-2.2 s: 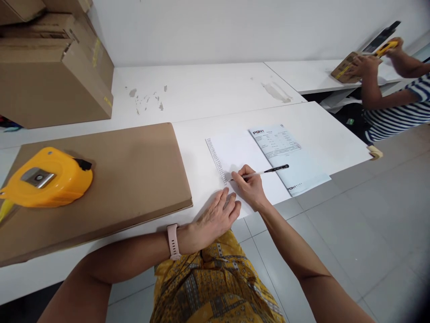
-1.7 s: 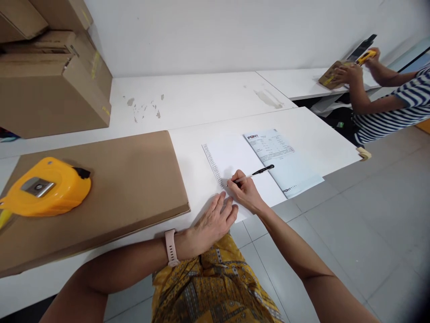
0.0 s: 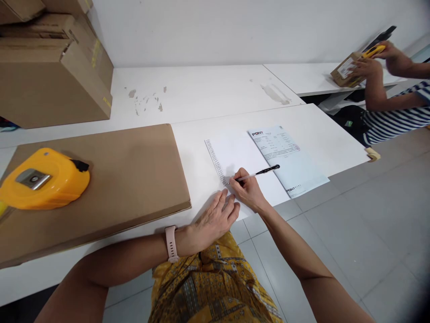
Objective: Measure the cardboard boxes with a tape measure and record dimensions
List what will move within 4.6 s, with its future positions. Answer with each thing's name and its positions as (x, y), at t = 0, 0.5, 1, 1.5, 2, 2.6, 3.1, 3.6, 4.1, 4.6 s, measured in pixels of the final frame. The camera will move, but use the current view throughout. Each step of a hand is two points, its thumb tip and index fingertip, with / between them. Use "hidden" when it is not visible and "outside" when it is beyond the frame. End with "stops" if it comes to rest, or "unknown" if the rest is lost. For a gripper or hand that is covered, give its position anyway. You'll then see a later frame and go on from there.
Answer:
black and clear pen: (255, 174) (256, 174) (255, 174) (257, 173) (255, 174) (255, 180) (253, 184) stops
yellow tape measure: (45, 179) (45, 179) (45, 179) (45, 179) (45, 179) (56, 175) (107, 234) (104, 303) outside outside
left hand: (230, 216)/(237, 203) (230, 217)/(237, 203) (229, 217)/(237, 203) (230, 216)/(237, 203) (230, 216)/(237, 203) (98, 206)/(45, 167) (124, 275)/(110, 221) outside/(111, 301) outside outside
right hand: (230, 180)/(236, 184) (230, 179)/(236, 184) (231, 179)/(237, 184) (232, 179)/(237, 183) (232, 178)/(238, 183) (255, 178)/(244, 169) (200, 289)/(186, 275) outside/(173, 299) (186, 143)/(197, 160) (158, 150)/(174, 162)

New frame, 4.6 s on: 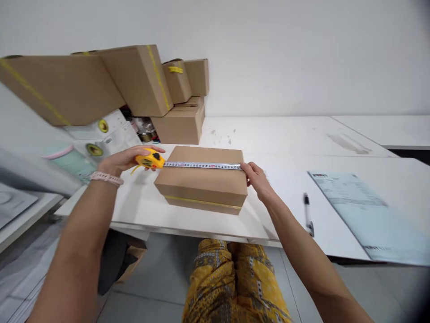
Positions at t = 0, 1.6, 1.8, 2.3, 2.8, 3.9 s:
yellow tape measure: (150, 160) (162, 174) (162, 175) (161, 176) hidden (286, 268)
left hand: (154, 153)/(165, 153) (167, 176)/(180, 173) stops
right hand: (240, 162)/(245, 173) (256, 158)/(250, 155) (256, 158)/(251, 155) (257, 157)/(252, 154) (265, 139)/(260, 148) (230, 144)/(245, 150)

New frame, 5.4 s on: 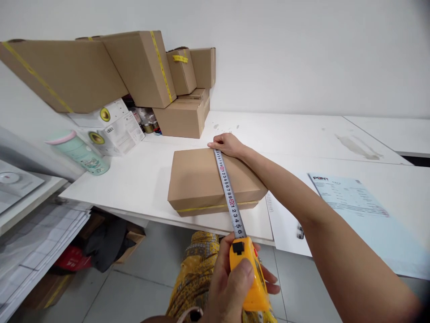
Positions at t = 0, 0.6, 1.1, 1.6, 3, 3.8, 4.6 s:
yellow tape measure: (249, 271) (208, 273) (155, 223) (147, 189) (214, 285) (203, 282) (208, 295)
flat cardboard box with yellow tape: (214, 181) (214, 181) (215, 179) (216, 175) (216, 167) (216, 168) (209, 184)
left hand: (248, 258)/(252, 245) (211, 291)/(218, 243) (154, 226)/(153, 208) (144, 190)/(149, 172) (212, 287)/(222, 255) (200, 283)/(215, 251) outside/(221, 270)
right hand: (208, 144)/(222, 146) (242, 102)/(248, 121) (277, 178)/(271, 168) (255, 148)/(255, 152) (240, 144)/(227, 139) (242, 145)/(228, 139) (234, 206)/(233, 191)

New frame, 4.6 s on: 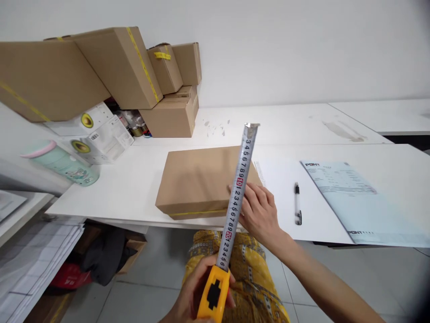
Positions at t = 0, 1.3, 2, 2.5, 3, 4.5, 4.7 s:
black and clear pen: (298, 204) (299, 201) (329, 201) (292, 178) (295, 185) (291, 185) (291, 186)
yellow tape measure: (214, 295) hidden (197, 157) stops
flat cardboard box with yellow tape: (205, 182) (208, 164) stops
white sheet with handwritten notes: (298, 199) (298, 199) (298, 199) (283, 183) (281, 173) stops
right hand: (232, 202)/(229, 186) (295, 189)/(303, 190) (304, 187)/(302, 191) (277, 169)/(271, 169) (268, 183)/(269, 187) (265, 185)/(270, 190) (265, 185)/(270, 190)

